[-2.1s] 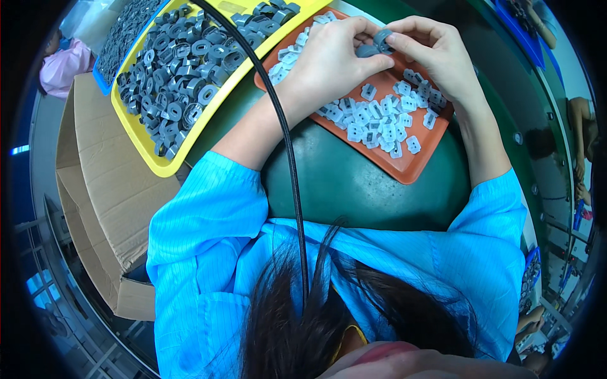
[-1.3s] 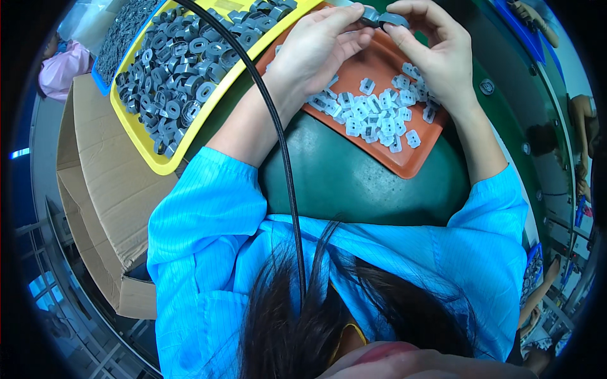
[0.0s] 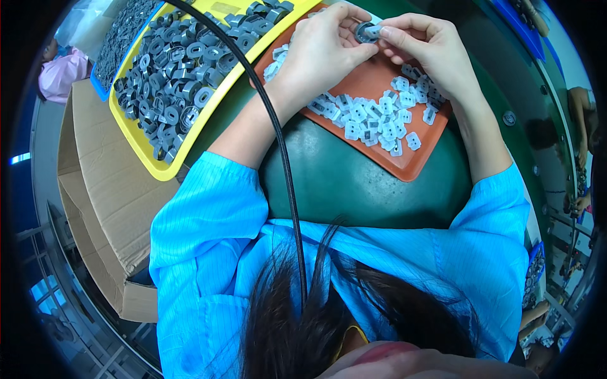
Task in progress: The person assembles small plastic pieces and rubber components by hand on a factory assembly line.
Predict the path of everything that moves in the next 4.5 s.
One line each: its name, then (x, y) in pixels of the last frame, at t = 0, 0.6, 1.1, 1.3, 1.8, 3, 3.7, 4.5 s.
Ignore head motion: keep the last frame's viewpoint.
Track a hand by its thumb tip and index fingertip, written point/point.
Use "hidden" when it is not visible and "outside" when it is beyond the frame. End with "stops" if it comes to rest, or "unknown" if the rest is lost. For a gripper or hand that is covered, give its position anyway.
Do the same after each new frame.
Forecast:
grey plastic ring housing: (365, 33) (376, 37) (379, 48) (386, 30) hidden (518, 124) stops
grey plastic ring housing: hidden hidden hidden hidden hidden (369, 31) (384, 45) (414, 21)
left hand: (373, 47)/(362, 21) (377, 50)/(375, 24) (378, 62)/(393, 34) (384, 46)/(391, 14) outside (367, 48)/(364, 20) (388, 59)/(399, 23) (301, 0)/outside
right hand: (379, 33)/(374, 28) (384, 33)/(381, 27) (383, 52)/(378, 41) (393, 30)/(380, 17) (425, 22)/(428, 12) (374, 32)/(374, 27) (385, 38)/(380, 40) (417, 21)/(414, 14)

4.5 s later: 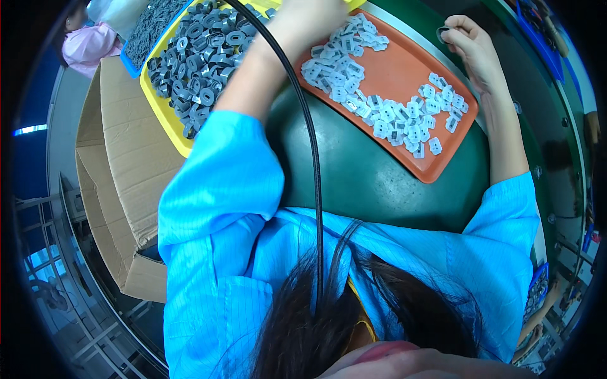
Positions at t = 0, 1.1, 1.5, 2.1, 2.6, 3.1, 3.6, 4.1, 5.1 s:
grey plastic ring housing: (443, 34) (496, 73) stops
grey plastic ring housing: hidden (401, 24) (406, 25) (416, 39) (416, 34) (455, 37) (529, 135) stops
grey plastic ring housing: hidden (375, 17) (381, 28) (392, 40) (397, 26) (398, 24) (402, 31) (409, 34) (416, 36)
small white plastic insert: hidden (401, 60) (409, 27) (414, 37) hidden hidden hidden hidden hidden
small white plastic insert: hidden hidden hidden hidden hidden (406, 94) (408, 94) (412, 35) hidden
left hand: (340, 4)/outside (377, 23)/(382, 9) (393, 37)/(396, 21) (403, 49)/(400, 27) (388, 24)/(390, 20) (381, 17)/(392, 13) (379, 26)/(390, 20) (399, 39)/(400, 24) (406, 35)/(412, 28)
right hand: (446, 35)/(443, 28) (407, 57)/(402, 57) (417, 28)/(415, 31) (412, 36)/(407, 36) (411, 44)/(413, 35) (448, 35)/(450, 28) (411, 88)/(411, 81) (412, 39)/(415, 42) (414, 41)/(417, 30)

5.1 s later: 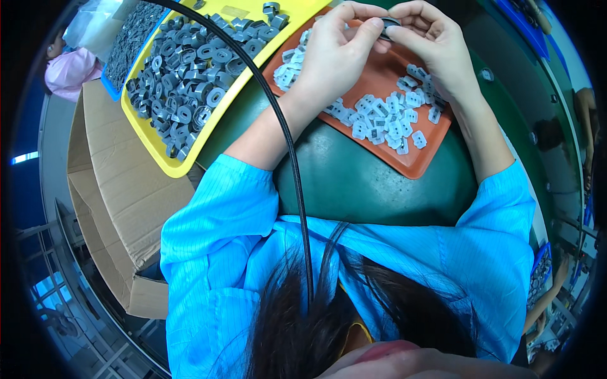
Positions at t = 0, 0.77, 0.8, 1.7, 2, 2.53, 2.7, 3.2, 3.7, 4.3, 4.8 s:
grey plastic ring housing: (388, 28) (495, 87) (499, 91) stops
grey plastic ring housing: hidden hidden hidden (360, 24) (360, 26) (382, 28) (376, 29) (386, 39) (394, 42) (402, 42) (436, 46)
grey plastic ring housing: hidden hidden hidden (338, 19) (336, 22) (339, 30) (344, 31) (352, 36) (348, 43) (359, 46) (359, 27)
small white plastic insert: hidden hidden hidden hidden (392, 64) (379, 22) (376, 24) (384, 32) (391, 40) hidden hidden
left hand: (378, 28)/(384, 20) outside outside (345, 18)/(353, 12) (346, 23)/(353, 13) (366, 38)/(363, 17) (380, 45)/(377, 19) (380, 55)/(382, 26) (379, 57)/(381, 28) (385, 56)/(384, 20) (360, 47)/(359, 24)
right hand: (387, 33)/(389, 21) (439, 65)/(432, 45) (440, 81)/(430, 57) (413, 61)/(403, 50) (404, 69)/(395, 57) (380, 26)/(379, 27) (381, 24)/(384, 25) (381, 37)/(379, 30) (392, 41)/(385, 35) (393, 34)/(387, 25) (407, 37)/(424, 39)

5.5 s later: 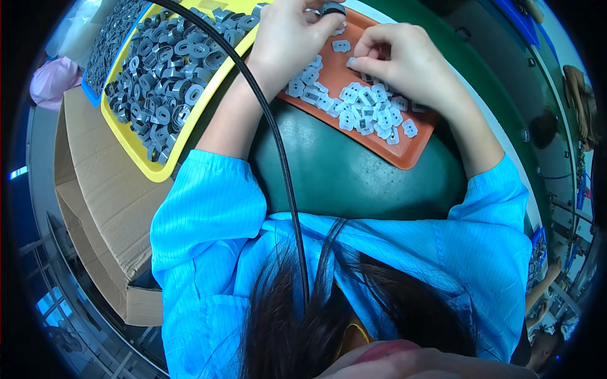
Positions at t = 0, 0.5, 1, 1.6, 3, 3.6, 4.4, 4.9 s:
grey plastic ring housing: (332, 11) (350, 20) (354, 15) (364, 21) (445, 21) stops
grey plastic ring housing: hidden hidden hidden hidden hidden (337, 5) (353, 17) (359, 21)
grey plastic ring housing: hidden hidden hidden hidden hidden (321, 4) (340, 21) (347, 19)
small white plastic insert: (353, 63) (356, 18) (357, 14) hidden hidden hidden hidden hidden
small white plastic insert: hidden hidden hidden hidden (333, 46) (367, 14) (359, 16) (359, 16)
left hand: (335, 22)/outside (356, 38)/(359, 9) (361, 33)/outside (363, 35)/outside outside (342, 22)/outside (346, 35)/(344, 9) (359, 39)/(358, 5)
right hand: (354, 65)/(360, 57) (358, 21)/(360, 26) (361, 13)/(356, 18) (368, 20)/(358, 18) (332, 48)/(340, 39) (363, 15)/(363, 7) (368, 20)/(371, 12) (365, 23)/(368, 23)

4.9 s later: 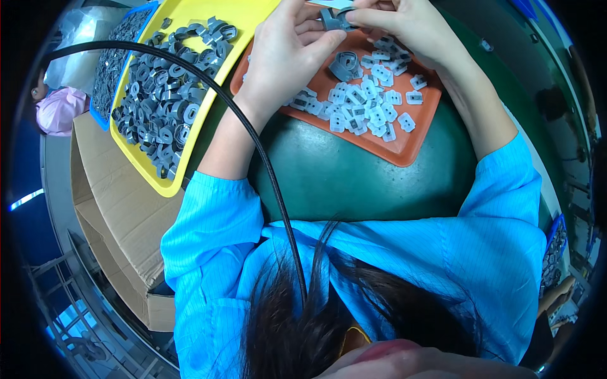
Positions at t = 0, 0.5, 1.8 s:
left hand: (343, 37)/(338, 3) (348, 43)/(352, 14) (344, 37)/(335, 6)

